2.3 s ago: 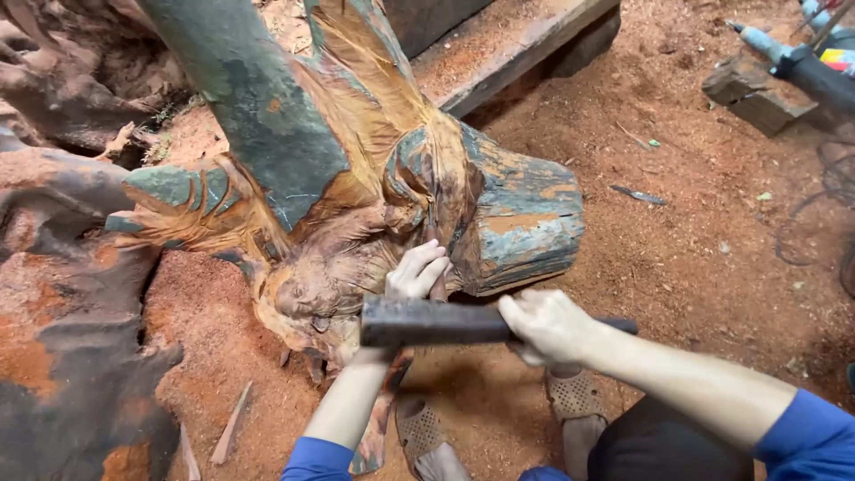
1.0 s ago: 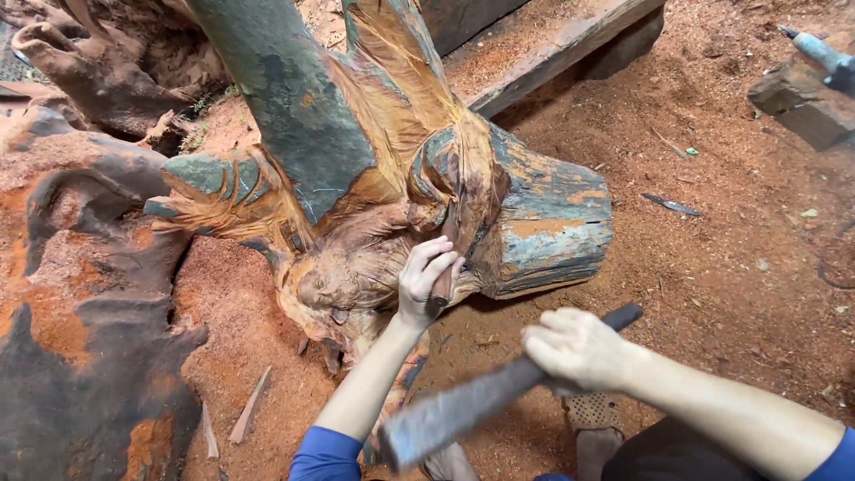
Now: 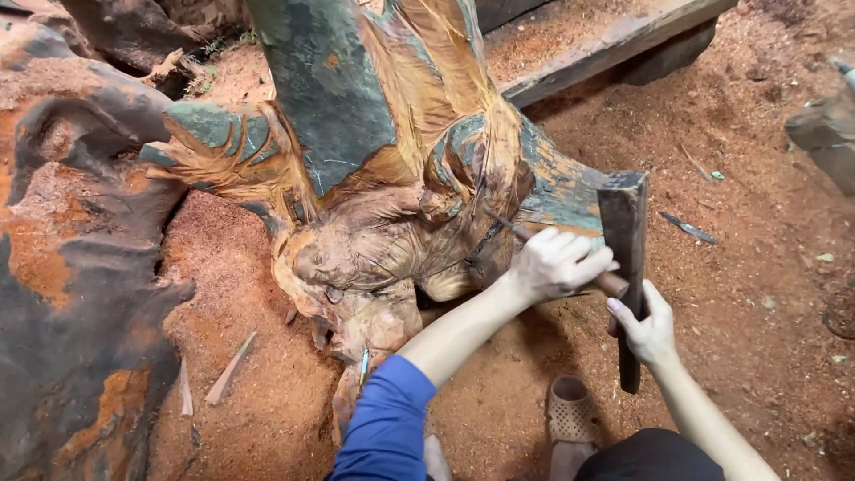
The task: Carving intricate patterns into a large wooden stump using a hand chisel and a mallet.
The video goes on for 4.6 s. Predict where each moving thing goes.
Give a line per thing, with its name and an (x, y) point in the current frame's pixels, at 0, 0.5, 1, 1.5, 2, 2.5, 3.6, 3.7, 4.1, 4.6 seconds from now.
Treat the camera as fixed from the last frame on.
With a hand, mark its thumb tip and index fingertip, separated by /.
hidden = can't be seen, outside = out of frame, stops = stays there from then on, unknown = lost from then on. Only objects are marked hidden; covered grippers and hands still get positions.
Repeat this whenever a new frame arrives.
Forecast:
dark wooden mallet: (625, 274) (640, 272) (688, 212) (659, 225) (654, 218) (680, 228) (695, 204) (653, 216) (654, 230) (635, 308)
wooden-handled chisel: (557, 254) (554, 213) (557, 194) (558, 185) (555, 175) (554, 183) (556, 178) (555, 174) (552, 192) (550, 248)
left hand: (613, 266)/(605, 256) (605, 216)/(588, 217) (595, 185)/(591, 192) (599, 177)/(595, 179) (598, 158)/(597, 162) (594, 170)/(594, 175) (596, 162)/(595, 163) (594, 158)/(590, 160) (591, 177)/(589, 178) (602, 246)/(584, 241)
right hand: (614, 298)/(619, 293) (618, 301)/(622, 286) (636, 251)/(644, 250) (633, 257)/(643, 253) (624, 253)/(634, 253) (626, 254)/(629, 260) (639, 241)/(635, 239) (632, 250)/(647, 248) (632, 257)/(646, 254) (617, 327)/(624, 318)

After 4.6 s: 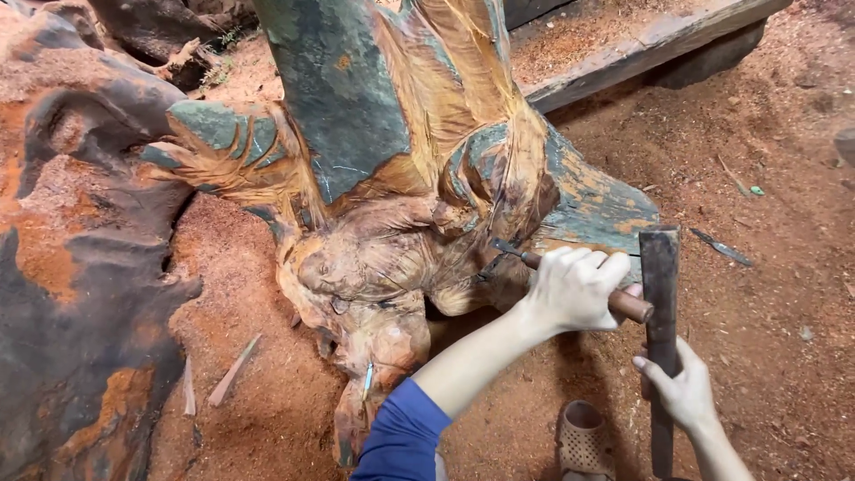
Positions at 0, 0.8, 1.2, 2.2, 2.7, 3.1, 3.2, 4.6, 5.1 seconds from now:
dark wooden mallet: (660, 341) (651, 315) (632, 283) (633, 297) (715, 315) (744, 328) (784, 346) (758, 242) (790, 263)
wooden-handled chisel: (572, 281) (529, 252) (507, 242) (528, 253) (572, 247) (550, 233) (550, 231) (583, 221) (566, 208)
left hand: (633, 284)/(611, 276) (575, 232)/(557, 257) (562, 235)/(542, 256) (576, 259)/(555, 266) (639, 239)/(624, 243) (623, 222)/(587, 240) (615, 213)/(589, 235) (642, 208)/(623, 200) (625, 181)/(611, 197)
right hand: (639, 360)/(647, 350) (626, 351)/(660, 315) (628, 336)/(669, 317) (621, 339)/(650, 325) (663, 354)/(682, 336) (680, 366)/(711, 340) (687, 352)/(711, 325) (708, 284)/(740, 271) (714, 283)/(717, 263)

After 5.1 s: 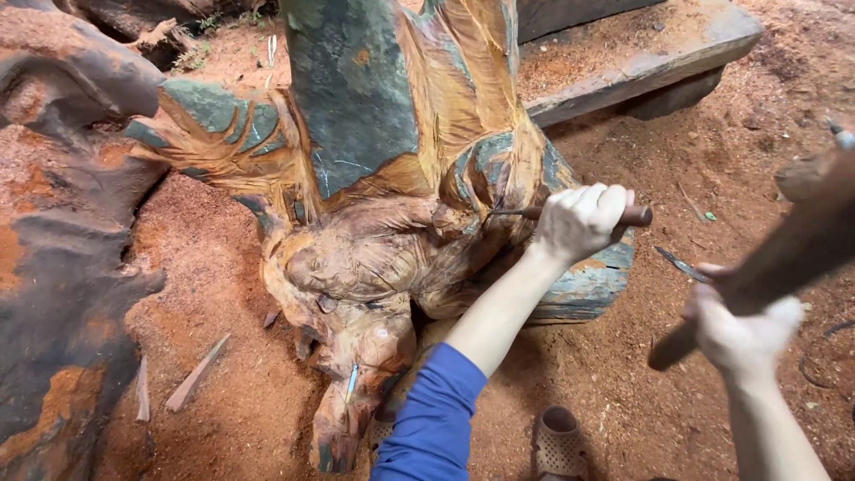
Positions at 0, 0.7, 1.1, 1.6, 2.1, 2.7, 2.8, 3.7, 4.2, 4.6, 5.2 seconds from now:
dark wooden mallet: (761, 274) (764, 241) (709, 276) (598, 393) (567, 402) (584, 380) (582, 368) (478, 371) (453, 446) (463, 469) (468, 434)
wooden-handled chisel: (570, 214) (564, 202) (569, 237) (490, 423) (502, 478) (433, 263) (421, 251) (444, 270) (457, 287) (465, 296) (462, 301)
left hand: (628, 192)/(613, 206) (619, 176)/(603, 181) (615, 229)/(601, 226) (509, 453)/(516, 431) outside (438, 258)/(420, 253) (434, 241)/(428, 233) (461, 264)/(466, 260) (479, 273)/(480, 270) (490, 281)/(491, 278) (491, 284)/(488, 281)
right hand: (696, 290)/(698, 273) (695, 269)/(703, 253) (659, 308)/(668, 301) (590, 440)/(602, 425) (568, 459)/(577, 452) (579, 432)/(588, 420) (583, 418)/(599, 410) (529, 412)/(507, 371) (526, 437)/(519, 425) (538, 427)/(529, 417) (534, 430)/(530, 422)

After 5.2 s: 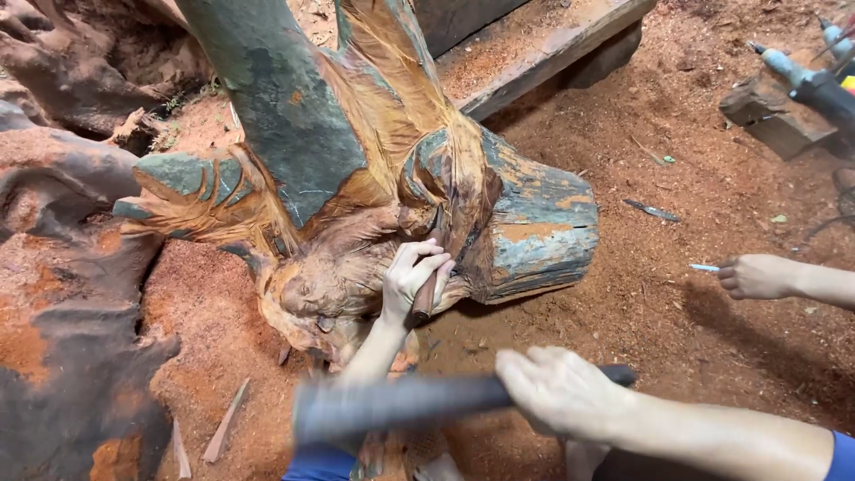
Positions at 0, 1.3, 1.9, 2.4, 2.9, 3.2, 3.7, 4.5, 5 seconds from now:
dark wooden mallet: (461, 395) (485, 337) (468, 393) (462, 412) (474, 348) (480, 344) (493, 335) (469, 392) (455, 332)
wooden-handled chisel: (429, 281) (462, 274) (413, 280) (436, 278) (444, 279) (449, 281) (452, 280) (410, 262) (399, 266)
left hand: (450, 260)/(447, 258) (477, 282)/(484, 281) (432, 264)/(437, 258) (449, 264)/(453, 259) (459, 263)/(459, 258) (462, 263)/(462, 259) (466, 265)/(465, 261) (427, 258)/(427, 259) (422, 257)/(423, 253)
right hand: (517, 379)/(512, 372) (538, 367)/(534, 342) (526, 402)/(515, 377) (517, 373)/(510, 365) (529, 370)/(517, 348) (532, 363)/(522, 340) (545, 347)/(535, 328) (515, 373)/(508, 360) (501, 353)/(495, 338)

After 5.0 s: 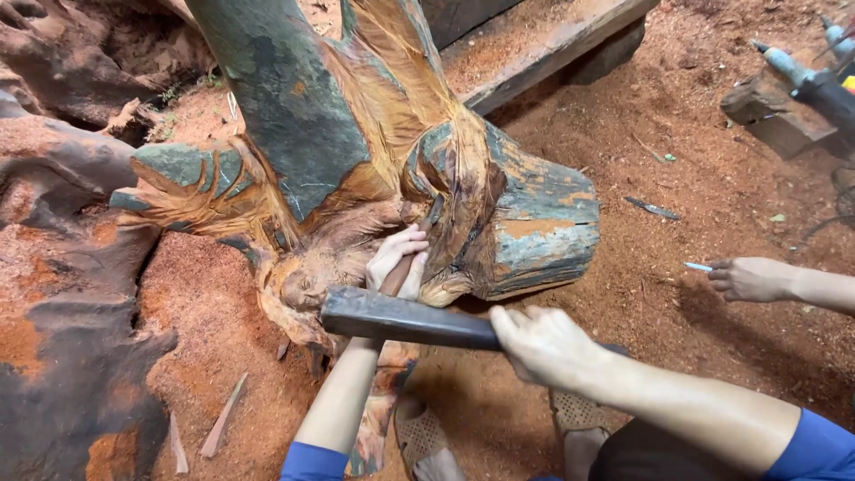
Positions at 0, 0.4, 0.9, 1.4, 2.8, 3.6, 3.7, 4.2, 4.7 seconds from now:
dark wooden mallet: (461, 330) (462, 348) (478, 329) (600, 242) (640, 207) (652, 236) (658, 230) (620, 219) (603, 271)
wooden-handled chisel: (405, 263) (423, 261) (454, 274) (520, 253) (525, 187) (525, 203) (522, 200) (523, 184) (481, 268)
left hand: (428, 254)/(429, 250) (438, 254)/(441, 249) (468, 267)/(469, 262) (566, 258)/(554, 254) (560, 190)/(550, 179) (568, 194)/(552, 200) (556, 192)/(548, 196) (552, 180)/(545, 171) (481, 257)/(482, 250)
right hand: (507, 352)/(501, 336) (515, 359)/(502, 340) (529, 353)/(526, 327) (590, 278)/(602, 254) (602, 241)/(610, 253) (607, 275)/(612, 269) (609, 274)/(613, 268) (607, 250)/(607, 263) (587, 305)/(597, 290)

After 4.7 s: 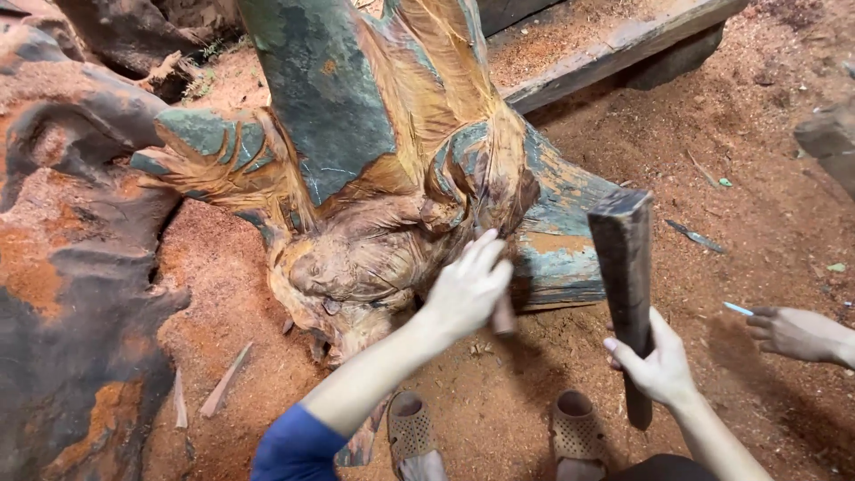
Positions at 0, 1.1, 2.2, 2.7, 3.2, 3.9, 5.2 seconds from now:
dark wooden mallet: (629, 307) (519, 361) (563, 401) (577, 385) (570, 389) (597, 362) (574, 320)
wooden-handled chisel: (496, 287) (463, 281) (476, 440) (486, 403) (490, 396) (482, 288) (481, 279)
left hand: (498, 276)/(500, 268) (493, 321)/(491, 283) (510, 478)/(502, 447) (505, 431)/(522, 417) (517, 422)/(519, 405) (521, 285)/(509, 293) (510, 284)/(498, 282)
right hand: (605, 341)/(620, 326) (550, 392)/(559, 363) (566, 473)/(561, 442) (580, 432)/(576, 403) (580, 443)/(575, 426) (581, 397)/(583, 389) (560, 354)/(562, 339)

